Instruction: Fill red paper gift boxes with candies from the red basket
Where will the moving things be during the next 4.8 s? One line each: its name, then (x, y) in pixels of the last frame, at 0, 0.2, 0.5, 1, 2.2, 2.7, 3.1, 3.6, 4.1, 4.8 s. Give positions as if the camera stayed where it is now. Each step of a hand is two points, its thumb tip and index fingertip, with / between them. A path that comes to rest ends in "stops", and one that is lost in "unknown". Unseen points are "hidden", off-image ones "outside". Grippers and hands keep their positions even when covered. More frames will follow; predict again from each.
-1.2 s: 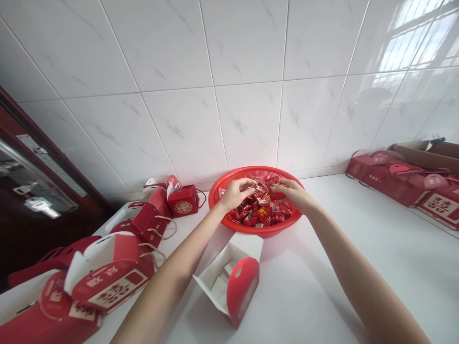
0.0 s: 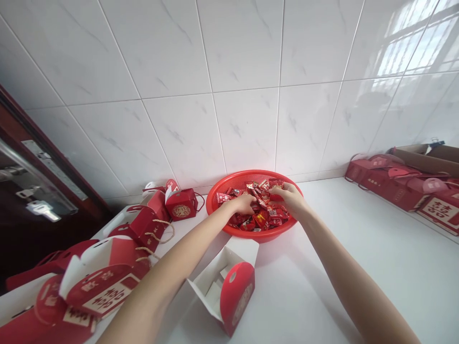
left hand: (252, 215)/(251, 210) (251, 214)/(252, 210) (260, 217)/(256, 216) (258, 204)/(252, 205) (260, 202)/(258, 199) (260, 185)/(255, 187) (248, 180)/(252, 189) (240, 208)/(239, 204) (252, 209)/(244, 210) (246, 202)/(242, 204)

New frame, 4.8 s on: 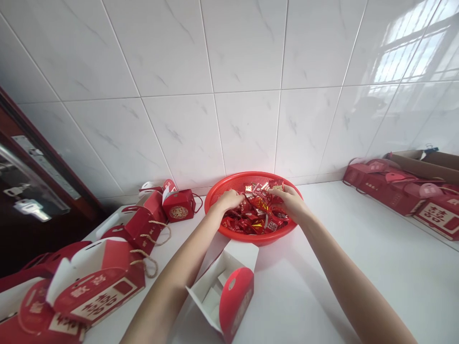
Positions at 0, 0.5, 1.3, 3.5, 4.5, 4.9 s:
handful of red wrapped candies: (276, 193) (277, 192) (279, 188) (223, 248) (225, 255) (230, 248)
left hand: (245, 204)/(241, 206) (245, 207)/(242, 206) (247, 193)/(251, 184) unknown
right hand: (265, 189)/(269, 191) (265, 190)/(270, 192) (268, 186)/(270, 188) (230, 252)/(231, 255) (225, 261)/(211, 271) (225, 257)/(222, 252)

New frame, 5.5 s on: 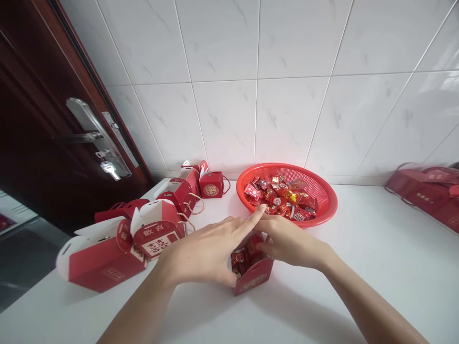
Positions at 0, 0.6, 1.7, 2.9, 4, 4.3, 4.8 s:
small red gift box with round gold emblem: (251, 268) (247, 259) (232, 256) (241, 266) (244, 278) (247, 279) (259, 287)
left hand: (234, 282)/(259, 210) (234, 255)/(250, 204) unknown
right hand: (266, 245)/(247, 247) (272, 259)/(259, 226) (240, 274)/(238, 259) (255, 245)/(252, 237) (246, 290)/(251, 257) (253, 287)/(250, 258) (264, 292)/(256, 263)

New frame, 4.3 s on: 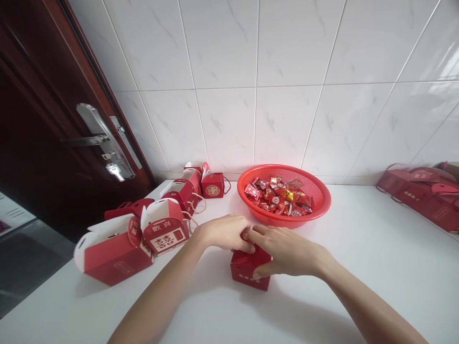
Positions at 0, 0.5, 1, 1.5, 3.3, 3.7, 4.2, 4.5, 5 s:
small red gift box with round gold emblem: (251, 264) (261, 271) (407, 243) (441, 238) (426, 237) stops
red gift box with rope handles and double-happiness label: (164, 226) (164, 226) (164, 226) (164, 226) (244, 243) (250, 239) (267, 243) (274, 244) (269, 258)
left hand: (251, 252)/(242, 244) (263, 254)/(256, 248) (255, 275)/(252, 276) (250, 274)/(249, 278) (223, 238)/(235, 236) (227, 237)/(235, 234) (234, 251)/(242, 237) (236, 260)/(240, 233) (242, 248)/(245, 245)
right hand: (255, 277)/(252, 251) (265, 282)/(257, 255) (407, 235)/(421, 234) (439, 224)/(458, 230) unknown

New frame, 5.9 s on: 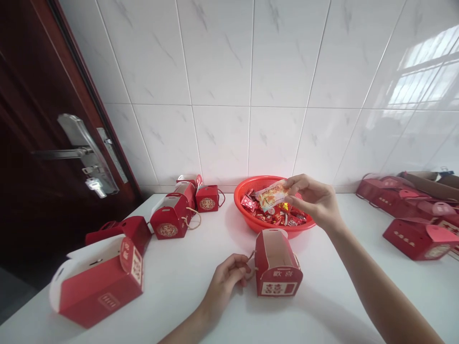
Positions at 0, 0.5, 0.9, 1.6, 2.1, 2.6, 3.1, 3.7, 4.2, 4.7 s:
pink and orange snack packet: (273, 195) (259, 251) (232, 250) (233, 258) (238, 260) (240, 255) (240, 276) (240, 277) (244, 258) (241, 253)
left hand: (249, 267)/(249, 266) (243, 263)/(250, 259) (237, 256)/(239, 257) (230, 256)/(234, 267) (224, 257)/(237, 280) (229, 256)/(242, 267) (239, 259)/(236, 279) (240, 260)/(240, 278) (238, 261)/(243, 284) (238, 262)/(240, 282)
right hand: (285, 198)/(291, 198) (271, 237)/(267, 245) (246, 258)/(244, 244) (241, 264)/(250, 270) (243, 264)/(254, 276) (245, 257)/(258, 264) (243, 266)/(274, 263) (243, 265)/(275, 261) (246, 253)/(266, 263) (245, 254)/(254, 269)

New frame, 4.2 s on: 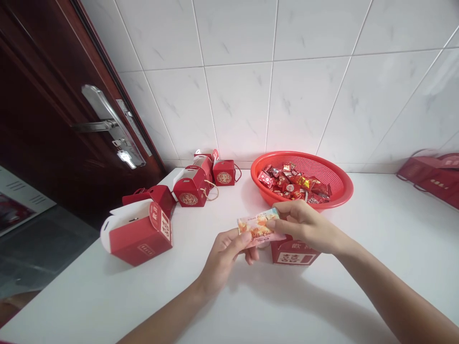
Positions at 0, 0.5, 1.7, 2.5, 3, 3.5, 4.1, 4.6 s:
pink and orange snack packet: (260, 227) (257, 223) (289, 183) (296, 180) (293, 177) (293, 183) (292, 182) (292, 176)
left hand: (254, 230)/(258, 251) (254, 231)/(255, 249) (255, 224)/(256, 242) (296, 169)/(291, 172) (300, 172)/(294, 177) (302, 171)/(298, 180) (300, 171)/(295, 179) (296, 167)/(291, 174)
right hand: (263, 223)/(283, 235) (262, 224)/(270, 239) (301, 181)/(309, 203) (306, 177)/(305, 193) (301, 174)/(299, 187) (299, 171)/(300, 186) (299, 168)/(298, 184) (309, 191)/(307, 188)

